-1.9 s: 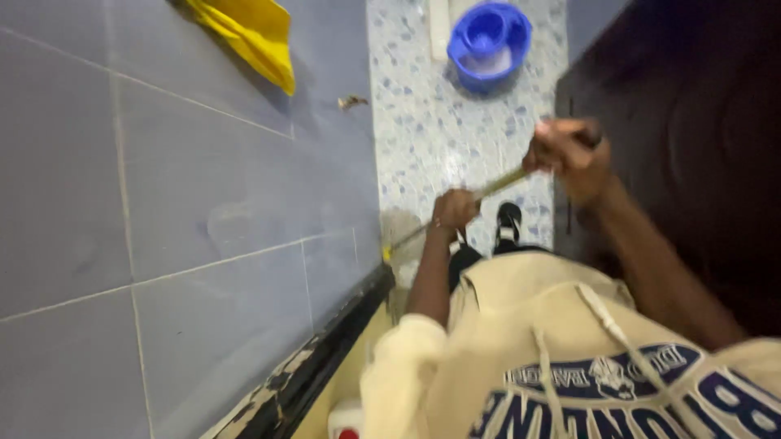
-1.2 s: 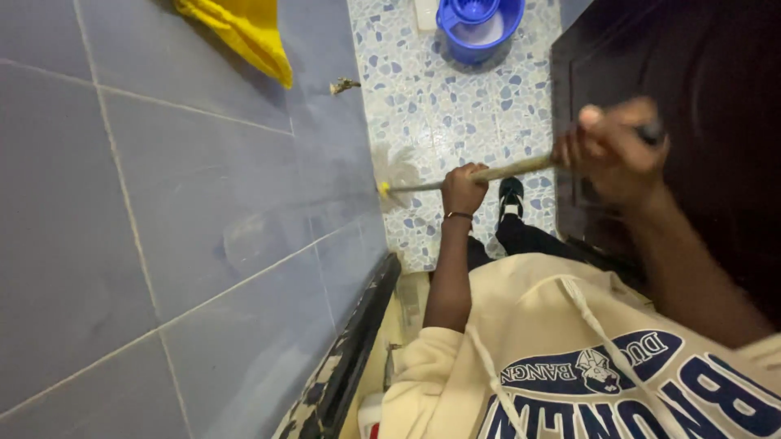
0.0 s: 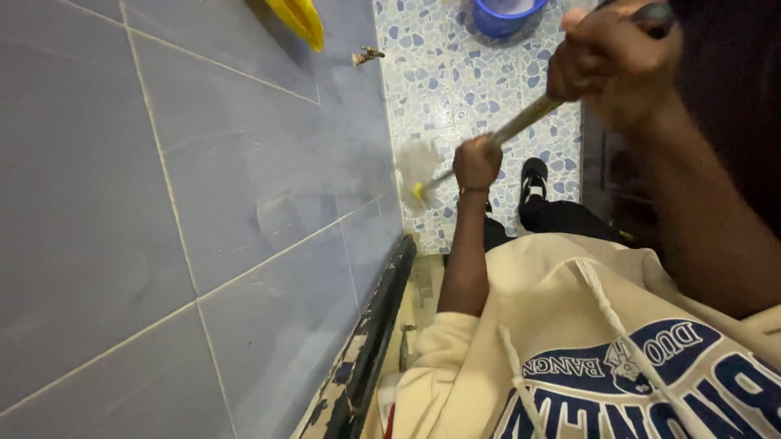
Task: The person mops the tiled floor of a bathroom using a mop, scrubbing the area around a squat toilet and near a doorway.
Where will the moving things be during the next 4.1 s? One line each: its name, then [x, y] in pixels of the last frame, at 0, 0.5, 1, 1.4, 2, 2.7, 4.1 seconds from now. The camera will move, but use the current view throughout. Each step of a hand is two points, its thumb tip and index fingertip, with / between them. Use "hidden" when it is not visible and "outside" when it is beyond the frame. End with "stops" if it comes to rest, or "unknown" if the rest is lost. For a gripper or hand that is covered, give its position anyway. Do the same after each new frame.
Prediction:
long-handled string mop with yellow cap: [461, 167] [467, 148] [487, 142] [478, 186] [523, 167] [535, 248] [555, 258]
left hand: [497, 136]/[495, 136] [495, 143]/[491, 154] [519, 130]/[510, 139] [514, 174]/[510, 177] [546, 183]/[535, 184] [610, 435]/[604, 421] [597, 283]/[559, 301]
right hand: [585, 18]/[622, 66] [591, 205]/[604, 237] [687, 52]/[700, 117] [676, 104]/[684, 166] [638, 226]/[643, 284] [485, 226]/[491, 234] [490, 216]/[496, 229]

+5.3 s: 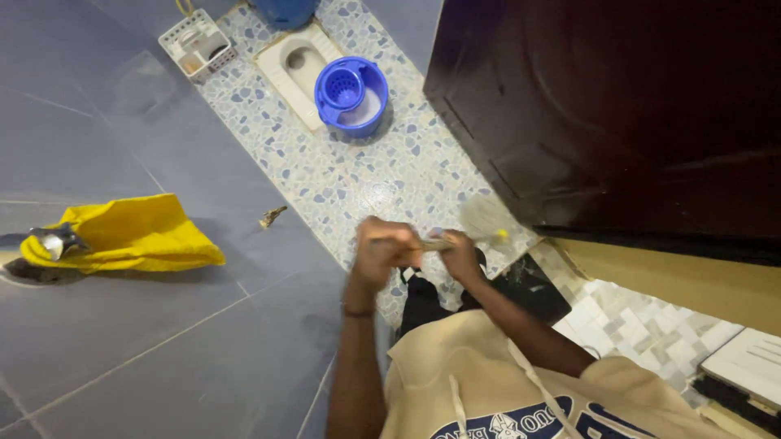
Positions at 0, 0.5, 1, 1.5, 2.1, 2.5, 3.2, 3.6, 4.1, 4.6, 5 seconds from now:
long-handled string mop with yellow cap: [451, 243] [452, 208] [452, 162] [503, 182] [459, 150] [493, 196] [440, 165] [484, 196] [458, 195] [432, 202] [436, 204]
left hand: [402, 230]/[417, 256] [489, 299]/[473, 311] [394, 184]/[408, 205] [504, 173]/[513, 204] [500, 186]/[506, 208] [448, 179]/[469, 210] [468, 204]/[473, 229] [416, 185]/[446, 212] [557, 264]/[554, 280] [375, 255]/[407, 274] [372, 244]/[393, 267]
right hand: [436, 241]/[443, 246] [442, 205]/[447, 217] [428, 184]/[436, 181] [469, 191]/[483, 203] [432, 174]/[447, 174] [457, 211]/[468, 215] [409, 186]/[427, 185] [454, 212]/[461, 215] [438, 200]/[452, 206] [402, 230]/[415, 228] [417, 230]/[425, 233]

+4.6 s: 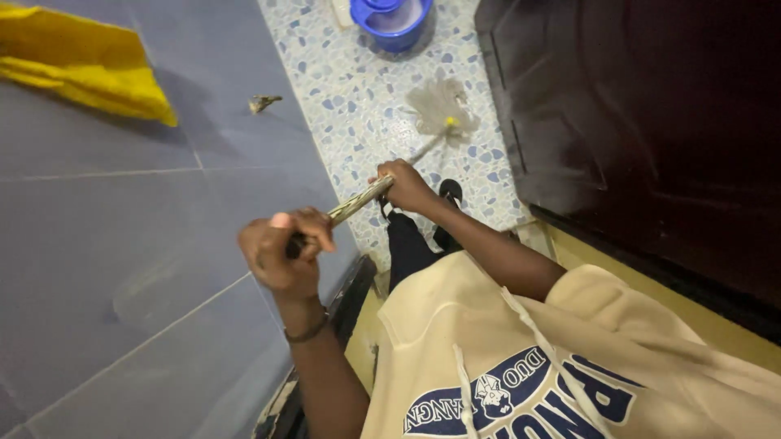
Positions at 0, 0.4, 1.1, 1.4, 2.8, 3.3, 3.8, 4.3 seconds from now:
long-handled string mop with yellow cap: [403, 169] [408, 172] [398, 131] [414, 179] [511, 247] [482, 212] [475, 206] [471, 154]
left hand: [276, 216]/[315, 246] [285, 200]/[309, 231] [229, 108]/[253, 150] [271, 122]/[289, 169] [523, 333]/[503, 339] [514, 351]/[488, 347] [412, 157]/[398, 199] [477, 263]/[456, 271]
right hand: [374, 184]/[388, 187] [392, 189]/[399, 195] [358, 142]/[371, 155] [375, 180]/[382, 192] [454, 227]/[457, 245] [434, 208]/[446, 210] [417, 196]/[420, 205] [432, 156]/[434, 175]

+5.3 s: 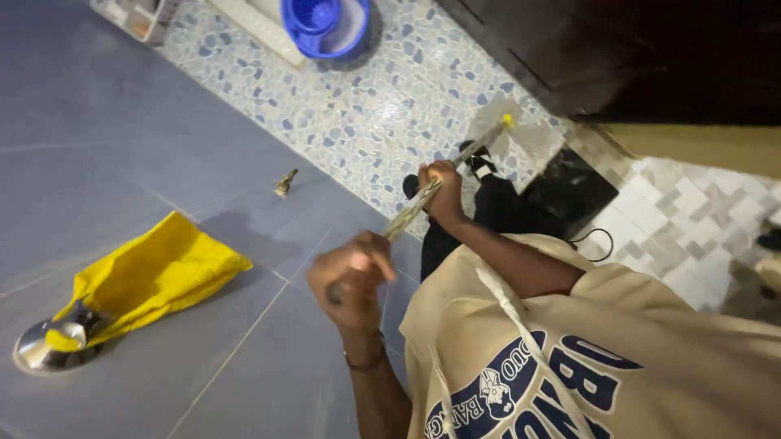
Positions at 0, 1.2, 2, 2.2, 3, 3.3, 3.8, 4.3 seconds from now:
long-handled string mop with yellow cap: [447, 171] [499, 157] [484, 133] [495, 160] [448, 90] [481, 114] [476, 139] [459, 129]
left hand: [346, 259]/[366, 287] [390, 229]/[424, 237] [352, 205]/[387, 226] [363, 201]/[401, 212] [484, 180]/[500, 194] [400, 148]/[441, 180] [464, 251]/[482, 250] [458, 232]/[479, 231]
right hand: [422, 167]/[433, 184] [455, 171]/[468, 181] [448, 162]/[450, 158] [456, 173]/[464, 174] [427, 117]/[442, 111] [454, 134]/[460, 133] [445, 153]/[462, 158] [425, 147]/[442, 144]

